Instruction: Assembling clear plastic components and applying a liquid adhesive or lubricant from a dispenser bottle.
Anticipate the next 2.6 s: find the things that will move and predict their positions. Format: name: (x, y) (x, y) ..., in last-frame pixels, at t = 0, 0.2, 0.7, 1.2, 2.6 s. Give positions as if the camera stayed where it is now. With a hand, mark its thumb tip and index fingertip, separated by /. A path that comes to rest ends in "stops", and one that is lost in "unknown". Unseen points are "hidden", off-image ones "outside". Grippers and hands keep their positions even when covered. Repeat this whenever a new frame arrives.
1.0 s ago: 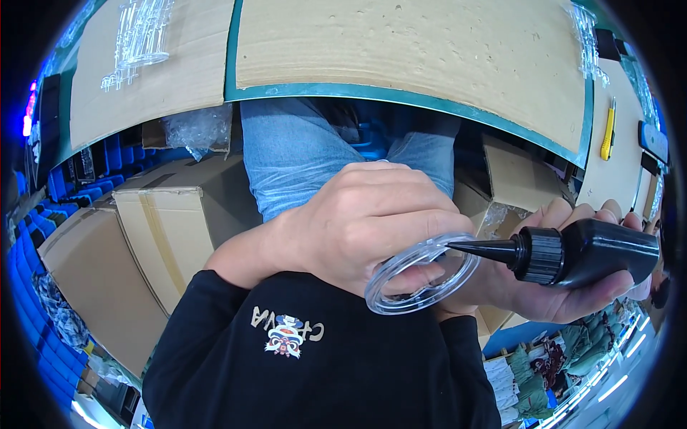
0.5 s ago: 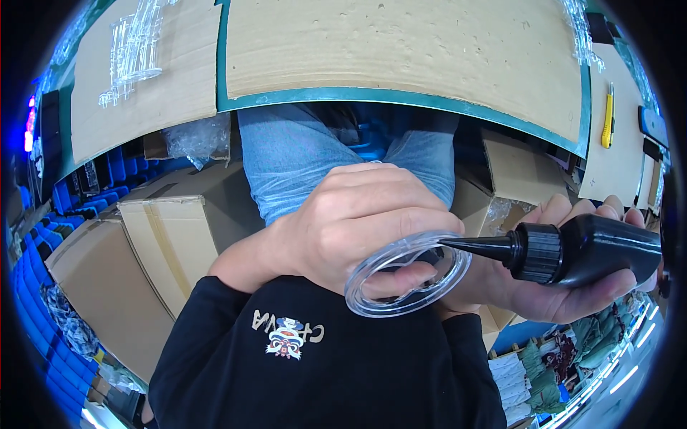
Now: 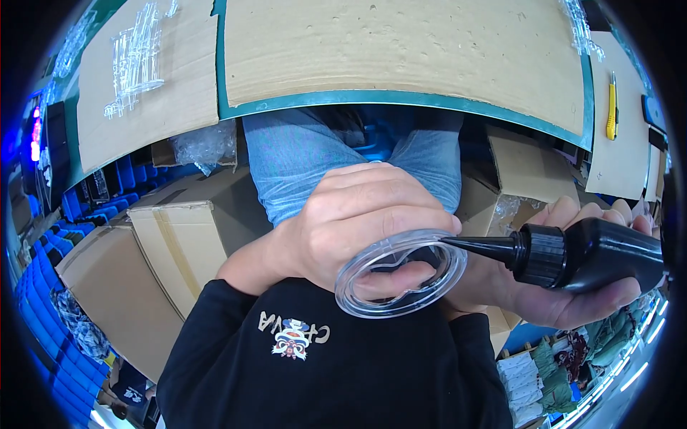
clear round plastic lid: (400, 273) (399, 273) (395, 272) (389, 268) (422, 268)
black dispenser bottle with nozzle: (583, 255) (582, 260) (585, 267) (582, 276) (582, 248)
left hand: (429, 263)/(451, 225) (428, 261)/(451, 223) (429, 262)/(448, 221) (425, 259)/(443, 218) (443, 282)/(459, 228)
right hand: (621, 320)/(641, 218) (622, 317)/(641, 225) (615, 335)/(641, 237) (611, 340)/(637, 246) (623, 299)/(632, 208)

